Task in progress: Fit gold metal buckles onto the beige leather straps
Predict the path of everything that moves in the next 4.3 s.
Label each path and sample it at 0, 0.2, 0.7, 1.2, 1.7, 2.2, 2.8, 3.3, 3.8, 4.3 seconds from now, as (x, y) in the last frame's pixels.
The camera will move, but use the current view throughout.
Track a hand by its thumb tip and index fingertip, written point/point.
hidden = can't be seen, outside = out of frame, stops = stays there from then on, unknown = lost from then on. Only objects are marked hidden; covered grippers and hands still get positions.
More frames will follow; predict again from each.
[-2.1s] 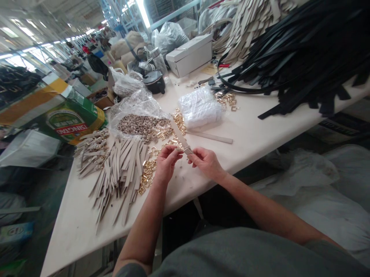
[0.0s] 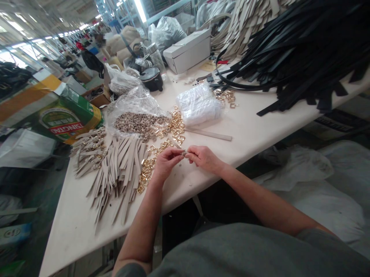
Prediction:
beige leather strap with gold buckle: (183, 152) (183, 150) (179, 146) (178, 144) (182, 147) (180, 143) (182, 156) (177, 147) (178, 150) (79, 158)
left hand: (185, 158)/(182, 152) (185, 156)/(183, 151) (186, 157)/(184, 153) (184, 154)/(184, 150) (185, 153)/(182, 150) (187, 154)/(187, 151) (180, 151)/(182, 154) (187, 153)/(186, 151) (188, 153)/(188, 152) (78, 152)/(80, 159)
right hand: (185, 155)/(189, 159) (186, 154)/(189, 159) (188, 152)/(185, 155) (187, 153)/(186, 156) (187, 152)/(185, 155) (186, 152)/(185, 154) (185, 159)/(184, 161) (188, 153)/(189, 158) (188, 155)/(191, 157) (187, 155)/(185, 150)

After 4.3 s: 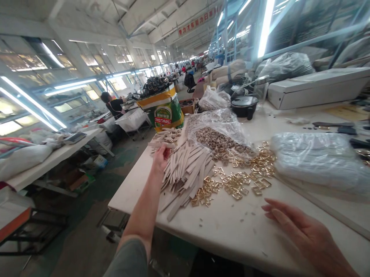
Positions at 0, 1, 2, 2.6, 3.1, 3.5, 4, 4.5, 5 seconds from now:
beige leather strap: (324, 206) (323, 215) (262, 230) (281, 233) (272, 233) (271, 232) (343, 265) (334, 258) (294, 247)
small beige keeper loop: hidden hidden hidden hidden hidden hidden (226, 162) (240, 182) (265, 216)
left hand: (168, 142)/(166, 147) (243, 213)/(237, 201) (245, 216)/(237, 209) (260, 243)/(258, 245) (253, 220)/(252, 229) (264, 226)/(262, 233) (224, 165)/(226, 166) (242, 180)/(236, 178) (265, 223)/(262, 213)
right hand: (274, 212)/(268, 202) (329, 221)/(327, 224) (255, 231)/(255, 228) (278, 230)/(279, 237) (266, 235)/(264, 226) (271, 230)/(269, 234) (289, 224)/(288, 230) (288, 223)/(286, 227) (275, 227)/(273, 234)

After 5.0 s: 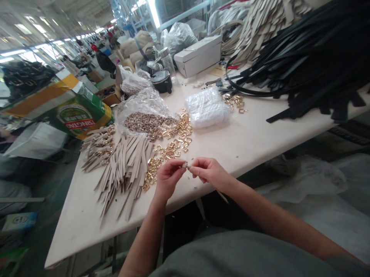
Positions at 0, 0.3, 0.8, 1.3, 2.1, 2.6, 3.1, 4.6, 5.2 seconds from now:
beige leather strap: (199, 173) (203, 182) (201, 181) (199, 179) (202, 160) (196, 159) (199, 163) (190, 160) (191, 158)
small beige keeper loop: (185, 165) (190, 172) (193, 177) hidden hidden hidden hidden hidden hidden
gold metal buckle: hidden hidden hidden hidden (178, 149) (183, 152) (187, 155) (183, 155) (191, 158)
left hand: (186, 169)/(184, 164) (191, 175)/(192, 173) (193, 178)/(193, 175) (186, 173)/(183, 168) (178, 150)/(180, 150) (183, 154)/(186, 152) (185, 156)/(186, 156) (183, 152)/(182, 151) (195, 161)/(190, 155)
right hand: (188, 169)/(192, 173) (191, 173)/(194, 178) (194, 169)/(188, 165) (195, 177)/(202, 182) (200, 160)/(203, 165) (194, 161)/(196, 165) (191, 159)/(191, 162) (188, 163)/(187, 167) (193, 163)/(194, 168)

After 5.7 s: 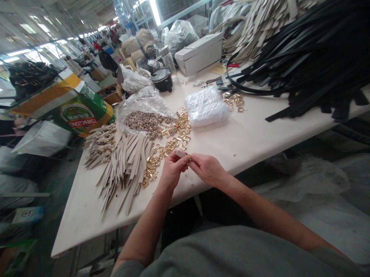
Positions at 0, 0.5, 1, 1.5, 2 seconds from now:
beige leather strap: (183, 155) (183, 156) (181, 156) (184, 158) (186, 166)
gold metal buckle: (189, 158) (189, 158) (186, 158) (189, 157) (186, 164)
left hand: (190, 156)/(186, 157) (187, 157)/(184, 156) (185, 156)/(183, 154) (186, 162)/(189, 155) (185, 166)/(185, 161)

